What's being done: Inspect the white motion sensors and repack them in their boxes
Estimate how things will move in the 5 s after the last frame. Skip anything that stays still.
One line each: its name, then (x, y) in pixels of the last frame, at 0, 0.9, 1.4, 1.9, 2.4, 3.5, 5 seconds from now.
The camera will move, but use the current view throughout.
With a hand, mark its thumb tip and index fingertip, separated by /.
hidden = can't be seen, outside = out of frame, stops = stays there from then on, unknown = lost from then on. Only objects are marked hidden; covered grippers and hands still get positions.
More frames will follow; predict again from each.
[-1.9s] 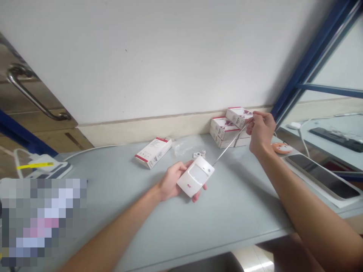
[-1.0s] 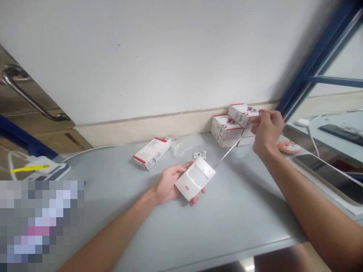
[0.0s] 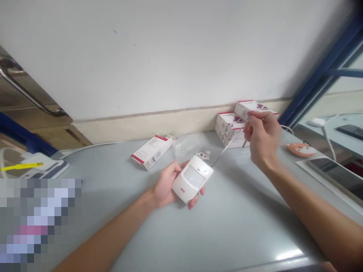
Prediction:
white motion sensor with antenna: (193, 179) (185, 171) (184, 170) (170, 155) (167, 153) (168, 155) (198, 177)
clear plastic bag: (189, 146) (189, 146) (189, 146) (189, 146) (189, 146) (199, 152) (195, 147)
left hand: (185, 169)/(200, 173) (180, 163)/(195, 167) (179, 163)/(194, 166) (164, 154)/(174, 146) (161, 153)/(169, 144) (161, 153)/(169, 146) (188, 174)/(203, 165)
right hand: (250, 119)/(249, 116) (213, 145)/(207, 136) (208, 155)/(200, 147) (209, 150)/(201, 140) (207, 146)/(202, 141) (223, 142)/(209, 140) (202, 151)/(212, 157)

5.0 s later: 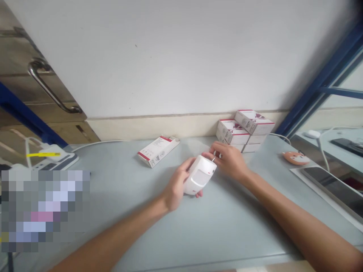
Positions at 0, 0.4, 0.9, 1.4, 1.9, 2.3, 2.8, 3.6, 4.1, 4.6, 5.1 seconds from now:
white motion sensor with antenna: (200, 175) (194, 168) (193, 165) (198, 169) (190, 164) (196, 161) (193, 162) (194, 165) (199, 171) (190, 160) (197, 162)
clear plastic bag: (199, 148) (199, 146) (205, 144) (211, 142) (203, 139) (204, 142) (209, 143) (196, 141) (203, 147) (198, 139) (199, 146)
left hand: (191, 172)/(204, 165) (187, 166)/(192, 153) (187, 166)/(197, 158) (198, 168)/(199, 160) (183, 149)/(193, 154) (191, 163)/(195, 154) (189, 159)/(194, 149) (189, 156)/(196, 154) (199, 173)/(200, 163) (185, 154)/(189, 155) (192, 164)/(195, 155)
right hand: (204, 153)/(213, 159) (207, 152)/(212, 159) (205, 153)/(213, 161) (205, 155)/(211, 162) (205, 158)/(209, 161) (206, 154)/(209, 165) (201, 163)/(205, 170) (209, 152)/(205, 147) (204, 156)/(205, 151) (206, 156)/(201, 150) (205, 152)/(211, 157)

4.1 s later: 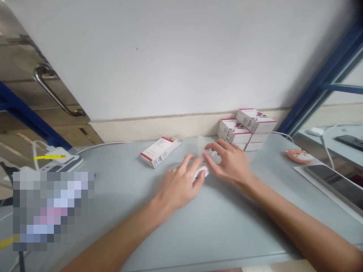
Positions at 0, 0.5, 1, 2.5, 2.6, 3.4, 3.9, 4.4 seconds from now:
white motion sensor with antenna: (201, 170) (192, 160) (199, 161) (194, 160) stops
clear plastic bag: (205, 147) (200, 138) (201, 145) (209, 140) (210, 142) (197, 136) (196, 143) (196, 153)
left hand: (201, 172)/(202, 162) (187, 153)/(191, 154) (195, 163)/(197, 154) (193, 163)/(195, 157) (189, 159)/(192, 156) (191, 154)/(194, 152) (194, 167)/(193, 151) (195, 175)/(195, 157)
right hand: (206, 155)/(206, 150) (207, 155)/(203, 149) (207, 151)/(213, 156) (203, 158)/(206, 160) (201, 160)/(204, 161) (202, 154)/(202, 155) (204, 159)/(205, 160) (201, 164)/(202, 164)

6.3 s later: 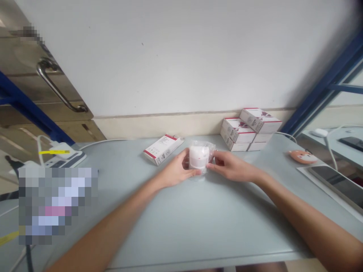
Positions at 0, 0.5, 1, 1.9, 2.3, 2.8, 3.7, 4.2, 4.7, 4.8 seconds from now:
white motion sensor with antenna: (199, 158) (202, 151) (204, 149) (190, 153) (193, 153) (189, 152) (190, 152) (199, 147) (198, 155) (198, 154)
clear plastic bag: (201, 156) (204, 151) (206, 148) (191, 153) (193, 153) (190, 152) (191, 152) (199, 148) (199, 155) (199, 154)
left hand: (204, 173)/(200, 153) (205, 162)/(191, 157) (204, 158)/(196, 148) (186, 145)/(188, 144) (191, 148)/(194, 146) (193, 150)/(191, 144) (196, 153)/(194, 144) (198, 159)/(186, 137) (197, 162)/(199, 153) (197, 161)/(198, 151)
right hand: (206, 167)/(206, 165) (208, 151)/(200, 155) (211, 149)/(203, 153) (203, 153)/(203, 154) (208, 152)/(209, 152) (205, 154)/(206, 146) (204, 153)/(207, 155) (215, 153)/(219, 150) (213, 152)/(215, 152) (212, 150)/(216, 152)

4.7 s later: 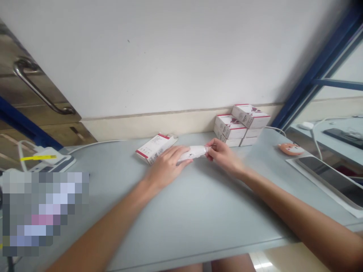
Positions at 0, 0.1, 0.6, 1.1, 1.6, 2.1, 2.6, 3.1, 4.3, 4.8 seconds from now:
white motion sensor with antenna: (191, 153) (191, 153) (186, 161) (195, 145) (188, 151) (187, 156) (204, 136) (213, 130) (190, 137) (188, 140)
clear plastic bag: (192, 153) (192, 153) (187, 161) (195, 146) (189, 152) (188, 155) (204, 136) (214, 127) (193, 131) (190, 137)
white and red cardboard box: (154, 147) (154, 147) (154, 147) (154, 147) (154, 147) (154, 147) (168, 144) (187, 154) (178, 151) (176, 162)
left hand: (191, 161)/(192, 151) (190, 159)/(191, 149) (184, 150)/(185, 148) (187, 150)/(189, 141) (176, 139)/(183, 146) (172, 140)/(177, 146) (168, 154)/(171, 135) (187, 163)/(193, 139) (194, 158)/(166, 133) (161, 140)/(169, 135)
right hand: (206, 150)/(208, 149) (205, 148)/(208, 150) (203, 148)/(206, 153) (208, 142)/(212, 147) (201, 153)/(206, 147) (190, 179)/(184, 155) (200, 154)/(203, 132) (204, 149)/(207, 131) (203, 155)/(213, 124) (198, 158)/(198, 135)

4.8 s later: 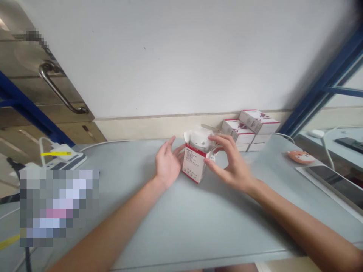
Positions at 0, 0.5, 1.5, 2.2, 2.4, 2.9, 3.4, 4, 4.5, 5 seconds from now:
white motion sensor with antenna: (199, 142) (198, 145) (200, 155) (197, 153) (197, 155) (196, 153) (196, 153) hidden hidden hidden
clear plastic bag: (200, 139) (199, 143) (201, 154) (198, 152) (198, 154) (197, 152) (196, 152) hidden hidden hidden
white and red cardboard box: (195, 162) (195, 164) (200, 168) (198, 166) (200, 168) (198, 166) (197, 166) (196, 166) (196, 165) (195, 156)
small white accessory piece: (212, 157) (212, 157) hidden hidden hidden hidden hidden (193, 147) (194, 150) (193, 146)
left hand: (170, 141)/(177, 137) (161, 137)/(172, 134) (188, 158)/(195, 156) (192, 160)/(187, 140) (194, 162)/(193, 145) (194, 160)/(186, 147) (196, 164)/(188, 143) (197, 164)/(186, 145) (195, 165)/(185, 151) (194, 161)/(188, 146)
right hand: (207, 160)/(209, 138) (208, 161)/(208, 151) (210, 166)/(206, 155) (212, 160)/(207, 145) (212, 162)/(205, 153) (211, 161)/(205, 160) (216, 150)/(211, 150) (198, 146)/(192, 150) (212, 130)/(203, 129) (216, 131)/(212, 124)

